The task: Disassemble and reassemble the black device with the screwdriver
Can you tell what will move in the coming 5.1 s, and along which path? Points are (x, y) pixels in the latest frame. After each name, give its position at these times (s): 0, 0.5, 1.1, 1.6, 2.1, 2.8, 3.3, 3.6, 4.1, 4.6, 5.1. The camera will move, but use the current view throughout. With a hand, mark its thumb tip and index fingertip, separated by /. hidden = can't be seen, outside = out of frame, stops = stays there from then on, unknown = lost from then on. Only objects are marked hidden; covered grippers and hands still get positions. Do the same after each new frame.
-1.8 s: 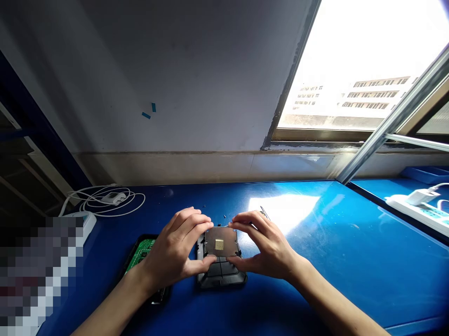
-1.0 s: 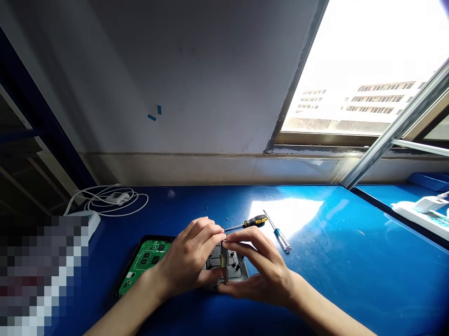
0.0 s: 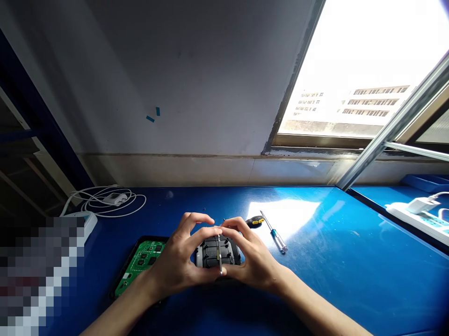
square metal plate with yellow pad: (219, 254) (220, 246) (220, 240) (219, 242) (221, 251) (219, 257) (218, 253) (220, 255) (218, 245) (217, 242) (218, 254)
left hand: (220, 265)/(221, 234) (213, 260)/(218, 235) (206, 250)/(211, 227) (206, 251)/(212, 228) (216, 262)/(218, 234) (218, 270)/(222, 242) (217, 266)/(222, 236) (218, 268)/(223, 237) (210, 258)/(212, 231) (208, 255)/(210, 231) (211, 269)/(210, 248)
right hand: (212, 273)/(215, 229) (219, 256)/(220, 228) (225, 254)/(228, 223) (226, 260)/(228, 226) (221, 280)/(225, 236) (219, 288)/(219, 238) (214, 283)/(213, 232) (216, 267)/(217, 236) (224, 257)/(223, 230) (225, 257)/(225, 229) (228, 271)/(225, 243)

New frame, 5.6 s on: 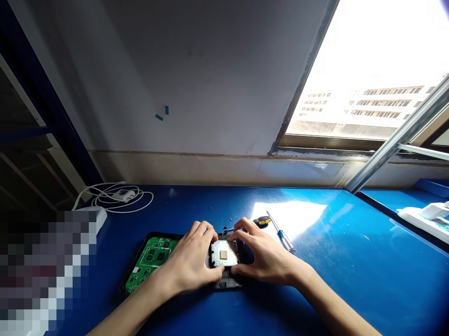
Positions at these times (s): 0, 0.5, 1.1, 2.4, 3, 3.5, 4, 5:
black and yellow screwdriver: (260, 222) (252, 225) (251, 224) (268, 201) (263, 211) (264, 216) stops
left hand: (217, 267)/(218, 247) (217, 265)/(216, 248) (221, 264)/(220, 246) (223, 266)/(219, 250) (224, 266)/(219, 248) (228, 275)/(227, 245) (229, 279)/(226, 252) (239, 280)/(233, 246)
right hand: (235, 271)/(229, 242) (248, 225)/(244, 217) (257, 227)/(250, 223) (280, 195)/(272, 198) (267, 199)/(269, 206) (268, 200)/(267, 210) stops

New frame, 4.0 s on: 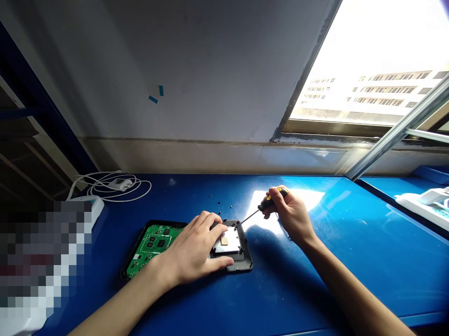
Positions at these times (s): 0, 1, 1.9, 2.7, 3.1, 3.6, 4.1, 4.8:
black and yellow screwdriver: (266, 203) (268, 203) (266, 205) (246, 200) (243, 202) (248, 204) (246, 205) (251, 207)
left hand: (230, 263)/(227, 238) (240, 264)/(234, 233) (239, 259)/(234, 233) (240, 263)/(230, 238) (236, 268)/(226, 239) (235, 273)/(227, 237) stops
right hand: (270, 187)/(268, 198) (272, 186)/(271, 197) (270, 189)/(270, 197) (242, 192)/(242, 178) (245, 195)/(243, 178) (242, 199)/(243, 185) (251, 194)/(244, 183) (239, 199)/(239, 188)

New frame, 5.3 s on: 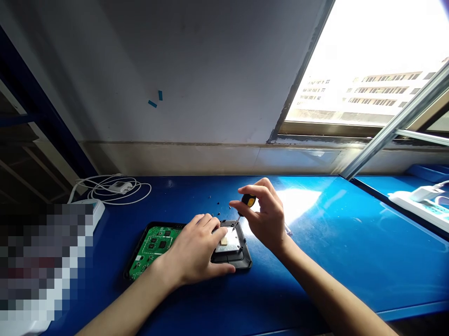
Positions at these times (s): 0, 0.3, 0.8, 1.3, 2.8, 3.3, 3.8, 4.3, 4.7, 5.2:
right hand: (233, 199)/(236, 191) (242, 195)/(235, 182) (242, 194)/(237, 182) (236, 197)/(238, 177) (237, 195)/(237, 187) (234, 199)/(240, 189) (238, 195)/(240, 184) (241, 192)/(240, 185) (247, 193)/(239, 182) (243, 195)/(238, 187)

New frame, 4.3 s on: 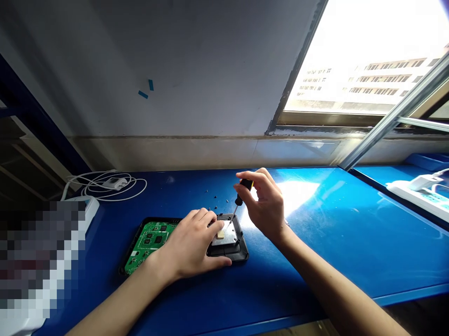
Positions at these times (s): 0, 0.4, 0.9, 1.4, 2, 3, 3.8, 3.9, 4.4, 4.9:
black and yellow screwdriver: (240, 198) (238, 197) (240, 197) (238, 195) (241, 188) (259, 198) (255, 201) stops
left hand: (228, 263)/(223, 231) (227, 262)/(222, 232) (226, 262)/(223, 232) (227, 260)/(231, 229) (228, 261)/(233, 228) (228, 272)/(229, 228) (226, 269)/(228, 229) (226, 269)/(228, 229) (229, 272)/(231, 241) (229, 274)/(235, 242)
right hand: (237, 185)/(236, 178) (243, 186)/(234, 174) (238, 188)/(233, 179) (229, 192)/(225, 184) (243, 184)/(245, 170) (266, 182)/(264, 174) (259, 185)/(257, 177) stops

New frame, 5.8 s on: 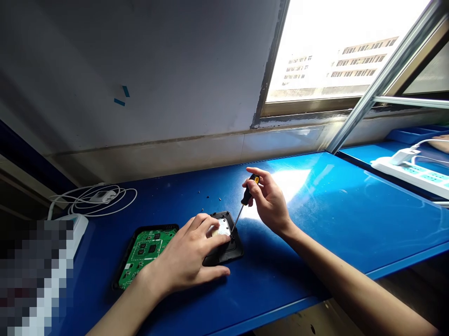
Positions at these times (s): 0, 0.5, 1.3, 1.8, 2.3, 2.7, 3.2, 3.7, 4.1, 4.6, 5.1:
black and yellow screwdriver: (247, 196) (245, 201) (233, 213) (234, 208) (227, 221) (224, 215) (230, 208) (226, 216) (223, 214) (228, 214) (232, 216)
left hand: (227, 274)/(230, 241) (227, 274)/(230, 240) (223, 261)/(220, 231) (222, 265)/(217, 220) (223, 266)/(219, 220) (224, 265)/(219, 222) stops
right hand: (249, 180)/(246, 171) (249, 192)/(244, 173) (241, 219)/(227, 194) (226, 212)/(222, 195) (234, 213)/(213, 198) (228, 203)/(212, 193) (236, 195)/(224, 174) (229, 207)/(217, 184) (225, 204)/(213, 185) (224, 205)/(218, 188) (226, 209)/(227, 193)

